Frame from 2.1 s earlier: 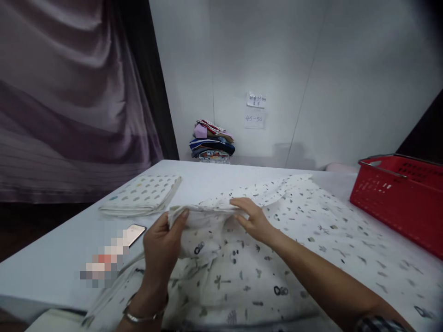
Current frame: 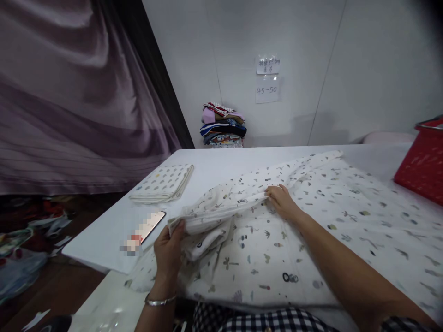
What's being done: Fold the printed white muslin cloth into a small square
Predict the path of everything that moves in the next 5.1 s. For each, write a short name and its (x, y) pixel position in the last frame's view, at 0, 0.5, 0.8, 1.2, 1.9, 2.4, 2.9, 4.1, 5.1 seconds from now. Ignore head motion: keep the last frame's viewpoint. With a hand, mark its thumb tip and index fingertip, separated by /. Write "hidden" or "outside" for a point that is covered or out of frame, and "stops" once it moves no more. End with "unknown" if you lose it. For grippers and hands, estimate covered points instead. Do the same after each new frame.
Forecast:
left hand: (184, 222)/(183, 220) (182, 216)/(181, 213) (204, 211)/(208, 203) (259, 211)/(255, 200) (230, 196)/(227, 201) (228, 204)/(226, 209) (227, 205)/(226, 209) (229, 207)/(229, 213) (231, 212)/(233, 213)
right hand: (272, 197)/(267, 198) (271, 196)/(268, 197) (268, 198)/(264, 199) (261, 204)/(257, 207) (286, 192)/(279, 180) (297, 193)/(294, 194) (299, 178)/(296, 176) (279, 174)/(275, 175) (289, 173)/(286, 173)

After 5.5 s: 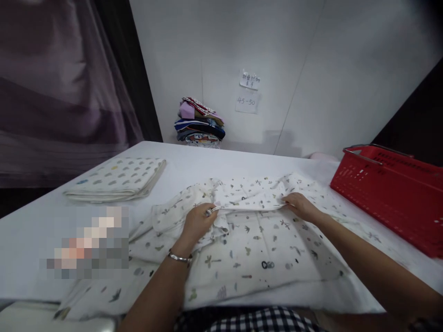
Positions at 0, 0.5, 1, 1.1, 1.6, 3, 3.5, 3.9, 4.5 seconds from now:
left hand: (216, 211)/(217, 209) (215, 210)/(216, 209) (214, 209)/(215, 208) (214, 209)/(215, 208) (214, 209)/(216, 208) (213, 209)/(215, 208) (213, 208)/(215, 207) (207, 204)/(207, 203) (236, 206)/(240, 195)
right hand: (285, 204)/(281, 201) (285, 199)/(282, 200) (276, 209)/(270, 207) (275, 208)/(270, 207) (268, 207)/(263, 205) (267, 211)/(262, 206) (273, 203)/(266, 200) (274, 196)/(265, 192) (253, 208)/(244, 203)

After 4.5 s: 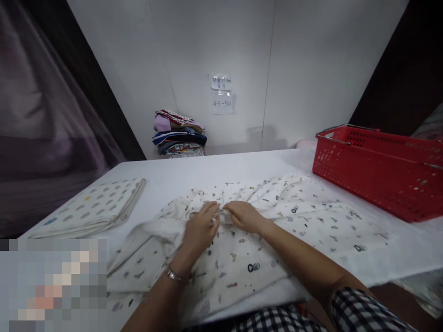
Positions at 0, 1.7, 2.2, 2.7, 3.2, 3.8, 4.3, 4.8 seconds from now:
printed white muslin cloth: (239, 244) (239, 238) (237, 239) (238, 240) (238, 240) (238, 240) (239, 240) (234, 236)
left hand: (214, 216)/(217, 203) (219, 212)/(218, 213) (219, 213)/(219, 214) (219, 213)/(219, 213) (219, 215)/(220, 215) (219, 216)/(220, 217) (219, 216)/(220, 217) (218, 217)/(219, 221)
right hand: (232, 214)/(223, 210) (283, 158)/(280, 162) (281, 189)/(283, 189) (291, 190)/(295, 194) (270, 190)/(274, 190) (268, 181)/(273, 182) (283, 189)/(285, 189) (257, 148)/(261, 150)

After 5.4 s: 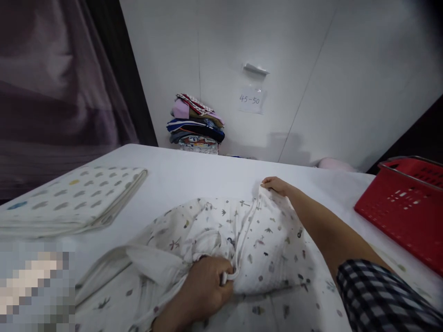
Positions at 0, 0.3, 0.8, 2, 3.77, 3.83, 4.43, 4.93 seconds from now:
printed white muslin cloth: (246, 272) (245, 273) (245, 274) outside (290, 175) (274, 189) (294, 221) (294, 234)
left hand: (229, 284)/(233, 280) (229, 287)/(234, 283) (228, 286)/(233, 284) (236, 296)/(227, 296) (233, 191)/(233, 194) (232, 219)/(233, 224) (259, 274)/(254, 276) (243, 270)/(242, 249)
right hand: (260, 186)/(264, 186) (259, 190)/(262, 190) (260, 190)/(261, 189) outside (424, 178)/(413, 174) (397, 205)/(392, 202) outside/(442, 270) (380, 272)/(373, 257)

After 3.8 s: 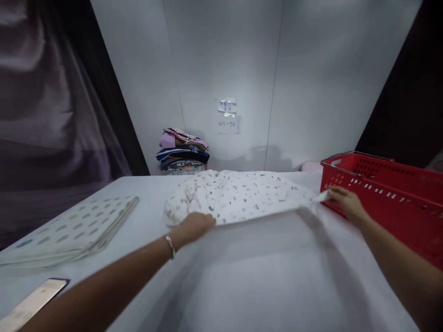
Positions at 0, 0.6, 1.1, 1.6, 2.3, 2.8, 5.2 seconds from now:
printed white muslin cloth: (239, 196) (260, 219) (255, 228) (238, 238) (194, 249) (204, 242) (257, 226)
left hand: (208, 225)/(209, 228) (232, 267)/(230, 271) (209, 257)/(211, 244) (79, 217)/(91, 218) (122, 245)/(143, 232) (139, 237)/(152, 228) (217, 197)/(216, 196)
right hand: (327, 192)/(326, 190) (372, 237)/(371, 236) (327, 247)/(324, 237) (223, 276)/(214, 258) (120, 301)/(134, 264) (139, 274)/(146, 266) unknown

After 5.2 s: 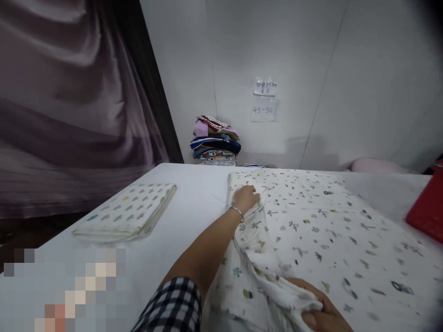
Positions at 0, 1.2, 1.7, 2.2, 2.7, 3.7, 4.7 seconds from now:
printed white muslin cloth: (311, 240) (300, 238) (229, 230) (242, 223) (209, 234) (209, 227) (205, 225)
left hand: (256, 194)/(255, 193) (208, 148)/(204, 149) unknown

